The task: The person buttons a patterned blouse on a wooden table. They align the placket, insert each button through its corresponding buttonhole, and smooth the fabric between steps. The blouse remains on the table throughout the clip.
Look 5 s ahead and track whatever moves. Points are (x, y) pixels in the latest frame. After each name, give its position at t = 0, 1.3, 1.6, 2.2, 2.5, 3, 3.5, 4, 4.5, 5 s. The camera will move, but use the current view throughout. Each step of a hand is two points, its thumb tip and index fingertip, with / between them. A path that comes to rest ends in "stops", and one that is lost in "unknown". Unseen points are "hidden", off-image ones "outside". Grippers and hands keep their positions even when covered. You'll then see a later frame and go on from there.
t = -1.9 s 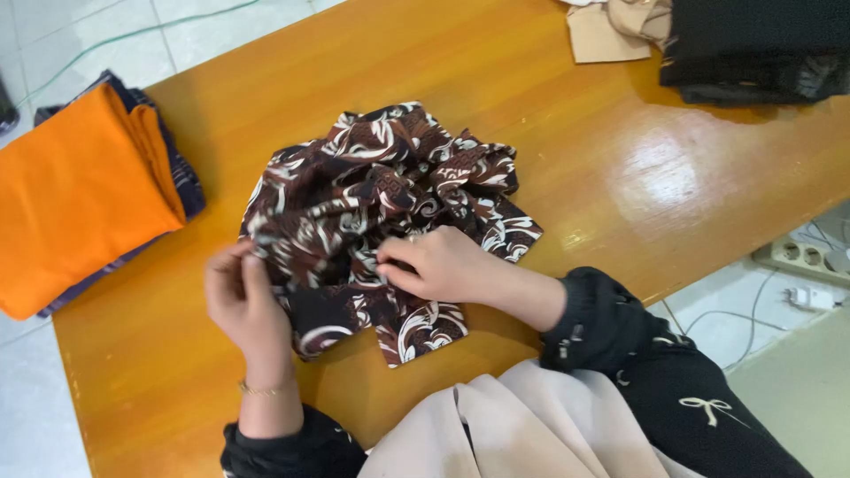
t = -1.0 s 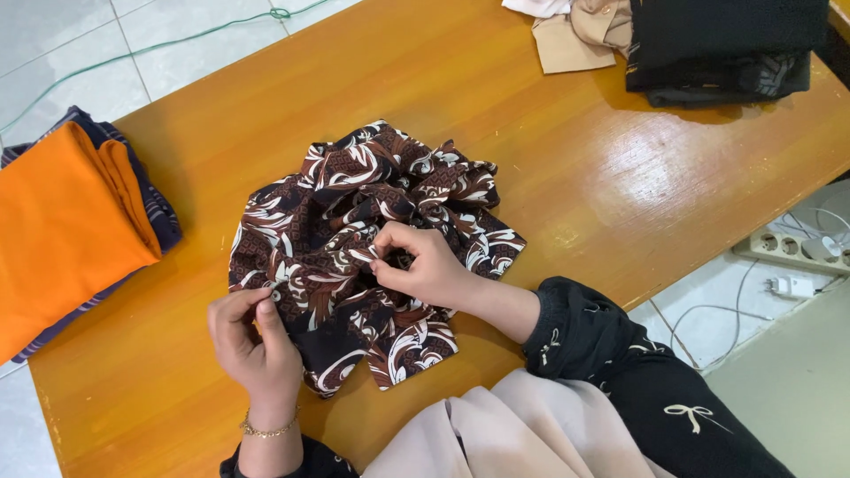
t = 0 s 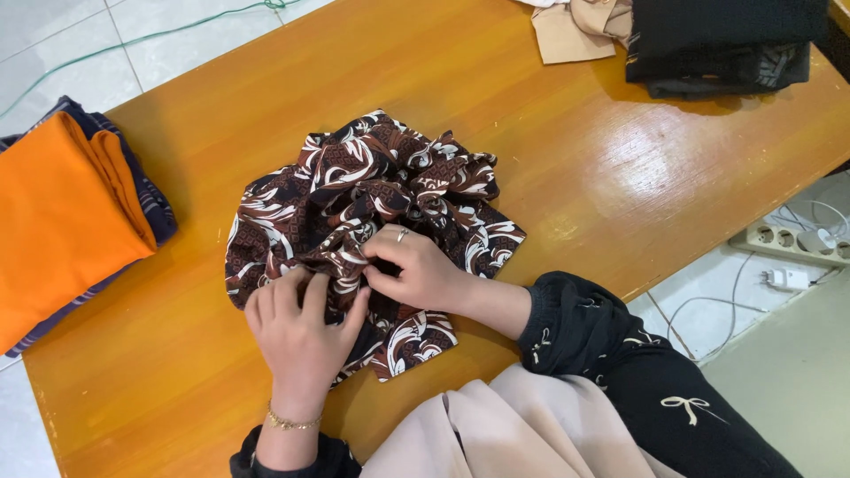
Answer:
brown and white patterned blouse: (365, 223) (380, 234) (385, 243) (393, 244) (389, 231) (385, 227) (386, 223) (392, 235) (394, 247) (393, 240)
left hand: (363, 285)/(324, 279) (374, 283)/(360, 278) (375, 283)/(357, 278) (383, 285)/(370, 282) (376, 280)/(362, 279) (373, 277)/(369, 283) (376, 280)/(374, 284) (363, 282)/(360, 267) (356, 281)/(364, 260) (370, 272)/(332, 242)
right hand: (367, 264)/(366, 263) (417, 256)/(414, 252) (453, 268)/(453, 272) (528, 232)/(523, 231) (389, 278)/(384, 266) (392, 270)/(392, 264) (398, 262)/(401, 254) (437, 198)/(434, 192) (385, 49)/(393, 68) (389, 150)/(386, 161)

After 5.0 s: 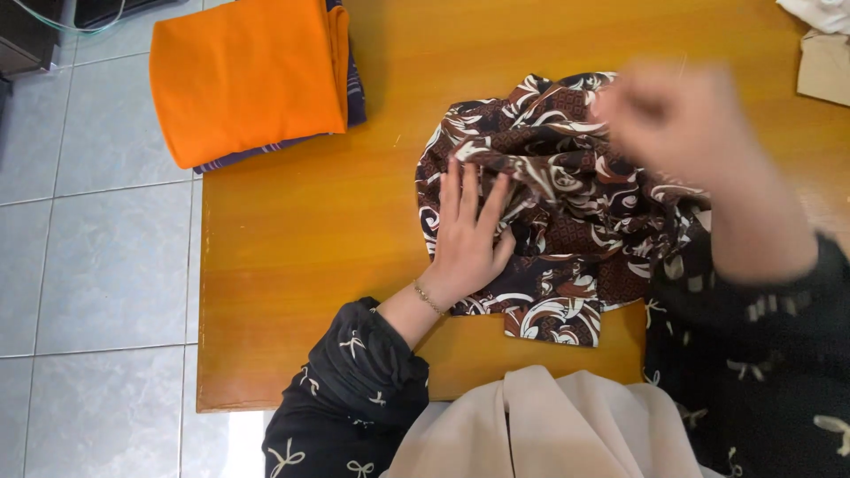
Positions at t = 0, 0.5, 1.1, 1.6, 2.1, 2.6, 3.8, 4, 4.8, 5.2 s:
left hand: (505, 223)/(502, 177) (493, 224)/(487, 181) (490, 217)/(502, 204) (482, 211)/(510, 198) (533, 239)/(521, 239) (532, 246)/(518, 235) (524, 238)/(522, 231) (519, 239)/(514, 238) (508, 234)/(507, 230) (508, 235)/(506, 232)
right hand: (602, 109)/(592, 119) (541, 222)/(561, 182) (543, 208)/(545, 187) (586, 180)/(573, 166) (567, 180)/(573, 154) (530, 243)/(513, 222) (541, 234)/(544, 238) (541, 229)/(543, 234) (534, 231)/(533, 234) (535, 230)/(534, 234)

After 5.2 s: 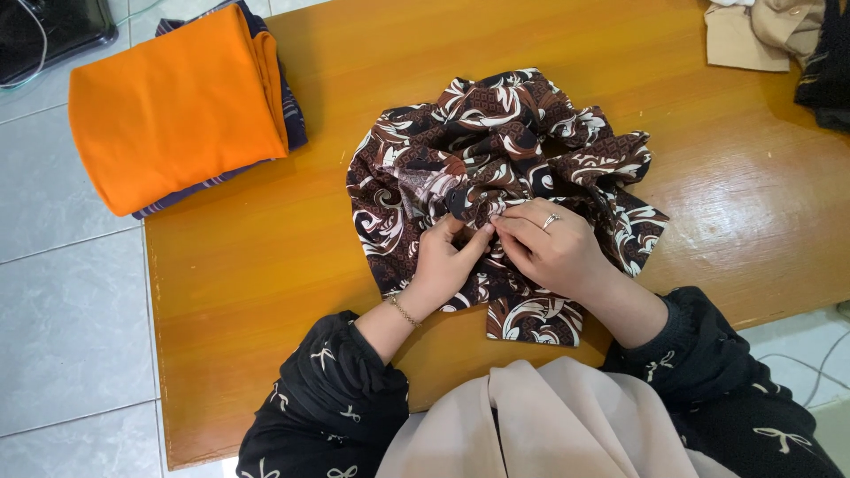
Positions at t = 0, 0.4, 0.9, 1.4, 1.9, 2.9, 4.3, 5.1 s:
brown and white patterned blouse: (499, 189) (498, 188) (498, 188) (499, 188) (498, 189) (499, 188) (493, 196) (478, 193)
left hand: (476, 230)/(474, 227) (477, 229)/(476, 221) (480, 228)/(478, 222) (476, 229)/(475, 222) (477, 230)/(475, 224) (485, 228)/(477, 234) (460, 248)/(464, 236) (446, 232)/(453, 236)
right hand: (499, 222)/(497, 226) (500, 221)/(497, 222) (501, 220)/(497, 220) (498, 221)/(494, 220) (497, 222)/(494, 221) (510, 223)/(513, 227) (657, 133)/(654, 113) (587, 155)/(581, 152)

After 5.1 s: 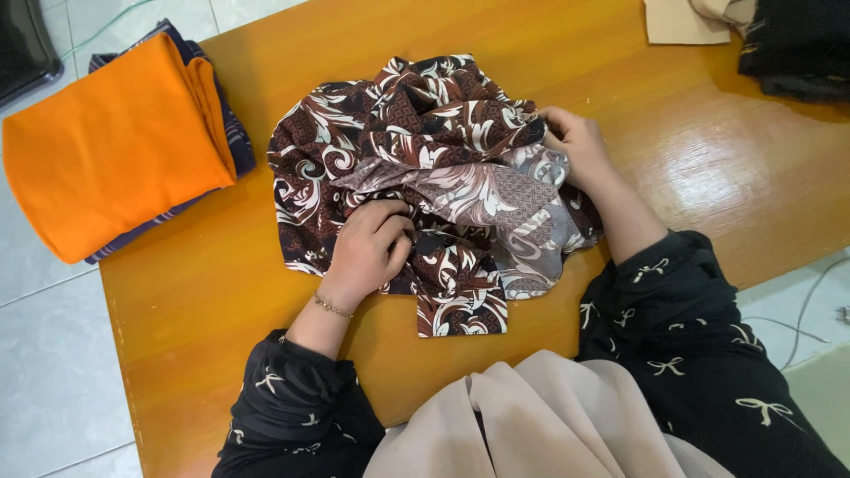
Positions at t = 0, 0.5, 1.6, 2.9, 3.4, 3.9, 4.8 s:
brown and white patterned blouse: (432, 183) (433, 184) (437, 187) (445, 247) (405, 133) (429, 232) (429, 257)
left hand: (401, 226)/(410, 229) (398, 220)/(411, 219) (396, 218)/(408, 203) (345, 332)/(354, 327) (214, 215)/(220, 207) (194, 458)/(210, 411) (377, 211)/(378, 194)
right hand: (537, 131)/(532, 128) (533, 131)/(529, 129) (538, 130)/(532, 128) (573, 249)/(552, 254) (557, 56)/(553, 50) (749, 160)/(739, 143) (431, 199)/(399, 184)

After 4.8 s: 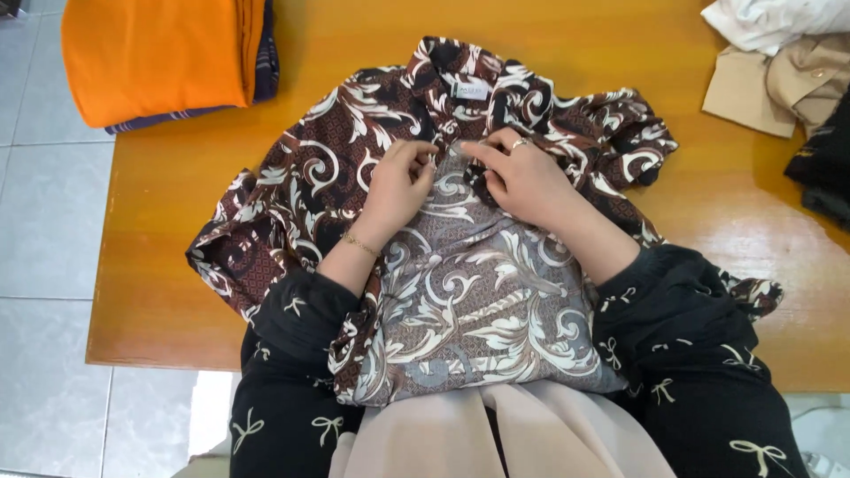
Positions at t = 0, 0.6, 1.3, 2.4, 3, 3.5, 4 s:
brown and white patterned blouse: (465, 232) (467, 231) (467, 242) (471, 249) (473, 269) stops
left hand: (430, 169)/(437, 152) (438, 168)/(439, 143) (412, 185)/(416, 188) (449, 186)/(435, 188) (455, 192)/(450, 218) (450, 215)/(458, 212) (454, 227)/(456, 212)
right hand: (489, 175)/(464, 149) (491, 169)/(481, 161) (477, 190)/(472, 185) (471, 192)/(468, 190) (461, 213)/(454, 206) stops

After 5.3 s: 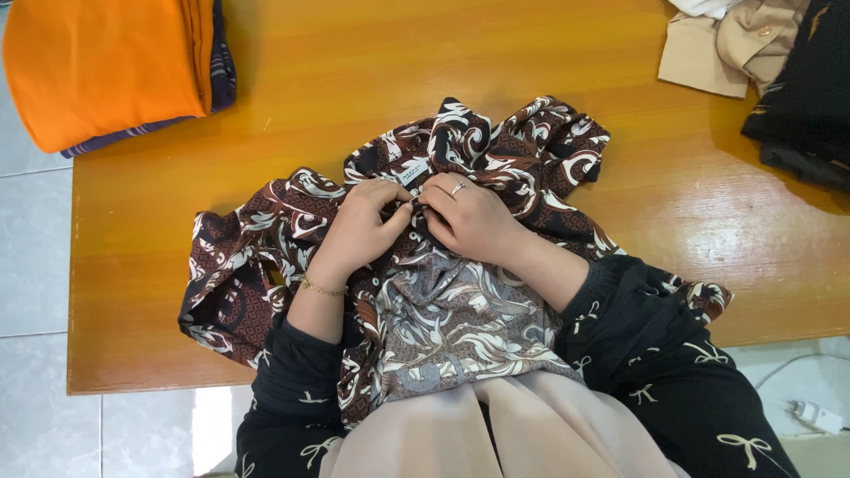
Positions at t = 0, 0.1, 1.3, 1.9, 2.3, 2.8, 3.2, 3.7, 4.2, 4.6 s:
left hand: (409, 206)/(412, 202) (408, 206)/(412, 202) (408, 200)/(410, 203) (417, 224)/(419, 216) (396, 200)/(398, 198) (404, 203)/(406, 207) (409, 201)/(413, 212) (408, 203)/(414, 216) (416, 220)/(416, 210) (410, 211)/(417, 209)

